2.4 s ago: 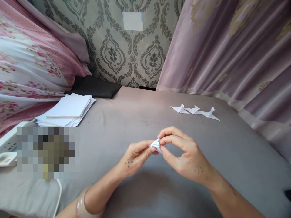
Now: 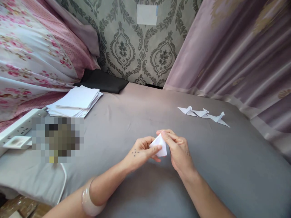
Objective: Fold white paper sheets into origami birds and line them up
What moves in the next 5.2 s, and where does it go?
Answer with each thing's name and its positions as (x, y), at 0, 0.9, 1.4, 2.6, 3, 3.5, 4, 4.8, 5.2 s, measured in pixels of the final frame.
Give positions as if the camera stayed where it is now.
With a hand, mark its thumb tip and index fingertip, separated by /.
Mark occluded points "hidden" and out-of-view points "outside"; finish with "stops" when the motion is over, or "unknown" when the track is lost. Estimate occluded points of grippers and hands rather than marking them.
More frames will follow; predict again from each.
partly folded white origami paper: (159, 146) (150, 132) (153, 143) (159, 148) (159, 146) (164, 142) (164, 150) (162, 140) (162, 140)
left hand: (165, 146)/(165, 149) (152, 131)/(152, 134) (155, 134)/(152, 141) (158, 148)/(162, 147) (156, 143)/(159, 149) (161, 146)/(160, 144) (166, 148)/(164, 150) (159, 140)/(160, 141) (155, 140)/(163, 140)
right hand: (162, 132)/(157, 139) (153, 138)/(152, 139) (156, 136)/(156, 142) (158, 149)/(154, 150) (156, 148)/(153, 151) (170, 137)/(170, 133) (164, 143)/(163, 142) (169, 143)/(163, 140) (172, 143)/(163, 140)

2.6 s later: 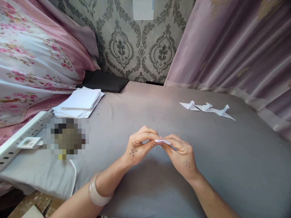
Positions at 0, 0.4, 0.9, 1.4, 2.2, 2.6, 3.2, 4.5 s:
partly folded white origami paper: (162, 142) (162, 141) (166, 138) (167, 145) (164, 135) (165, 136) (164, 136) (164, 134)
left hand: (160, 142)/(164, 141) (159, 138)/(161, 143) (164, 141)/(163, 139) (168, 143)/(167, 145) (162, 136)/(163, 136) (158, 136)/(166, 136) (156, 135)/(162, 132) (160, 129)/(160, 132)
right hand: (160, 144)/(157, 145) (159, 143)/(156, 146) (172, 132)/(173, 129) (167, 138)/(166, 137) (172, 137)/(166, 136) (175, 139)/(166, 136) (175, 140)/(167, 136) (171, 132)/(168, 136)

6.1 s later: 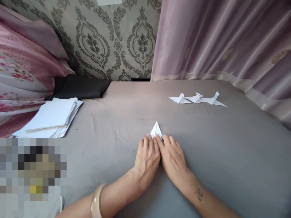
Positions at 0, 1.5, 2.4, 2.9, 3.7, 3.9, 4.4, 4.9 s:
partly folded white origami paper: (156, 133) (157, 131) (161, 144) stops
left hand: (153, 149)/(157, 138) (154, 135)/(154, 139) (159, 139)/(160, 140) (150, 146)/(157, 143) (154, 142)/(155, 146) (153, 140)/(154, 145) (154, 140)/(152, 144) (154, 140)/(154, 141)
right hand: (161, 146)/(155, 139) (171, 137)/(168, 129) (165, 140)/(166, 134) (169, 144)/(161, 143) (167, 143)/(164, 148) (167, 142)/(164, 147) (166, 141)/(165, 147) (165, 141)/(167, 145)

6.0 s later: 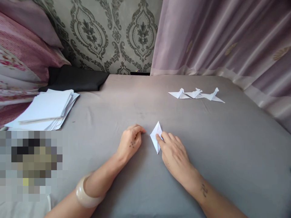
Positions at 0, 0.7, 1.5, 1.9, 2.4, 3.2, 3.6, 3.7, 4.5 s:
partly folded white origami paper: (157, 137) (158, 137) (159, 133) (158, 134) (162, 133) (161, 134) (158, 139) (158, 139) (156, 142)
left hand: (138, 132)/(146, 134) (149, 141)/(158, 137) (155, 136)/(153, 135) (150, 136)/(153, 136) (159, 146)/(155, 137) (154, 136)/(154, 137) (158, 141)/(158, 135) (158, 142)/(158, 136) (158, 139)/(156, 139)
right hand: (165, 144)/(156, 137) (165, 142)/(159, 142) (165, 134)/(162, 134) (171, 134)/(173, 131) (168, 132)/(163, 133) (167, 133)/(158, 133) (162, 137)/(157, 137) (162, 138)/(157, 138) (157, 141)/(155, 140)

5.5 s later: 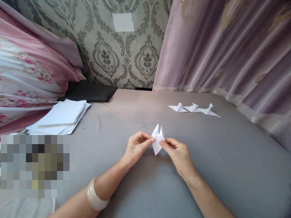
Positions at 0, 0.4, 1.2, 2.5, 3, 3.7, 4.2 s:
partly folded white origami paper: (157, 140) (158, 139) (157, 148) (157, 154) (158, 149) (159, 150) (160, 153)
left hand: (156, 139)/(151, 141) (154, 138)/(149, 135) (161, 148)/(161, 149) (163, 153)/(161, 158) (160, 148)/(154, 144) (159, 149)/(157, 147) (159, 148)/(157, 150)
right hand: (160, 142)/(159, 140) (161, 142)/(160, 145) (162, 145)/(162, 145) (163, 144)/(162, 145) (168, 145)/(162, 145) (168, 146)/(166, 151) (166, 148)/(168, 153)

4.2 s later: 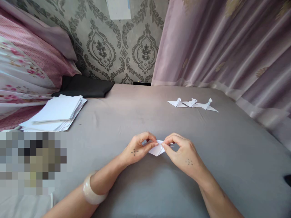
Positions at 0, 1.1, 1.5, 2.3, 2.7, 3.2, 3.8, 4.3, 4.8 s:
partly folded white origami paper: (158, 148) (156, 137) (157, 141) (150, 136) (153, 138) stops
left hand: (158, 143)/(155, 146) (154, 134)/(154, 133) (157, 138)/(156, 137) (151, 130)/(150, 133) (152, 135)/(155, 137) (146, 139)/(153, 136) (150, 134)/(150, 138) (149, 134)/(149, 138) (148, 139)/(152, 140)
right hand: (165, 143)/(166, 148) (158, 143)/(159, 136) (161, 140)/(160, 143) (153, 143)/(152, 149) (164, 136)/(163, 138) (160, 142)/(154, 137) (160, 136)/(157, 139) (159, 135)/(157, 138) (161, 140)/(156, 140)

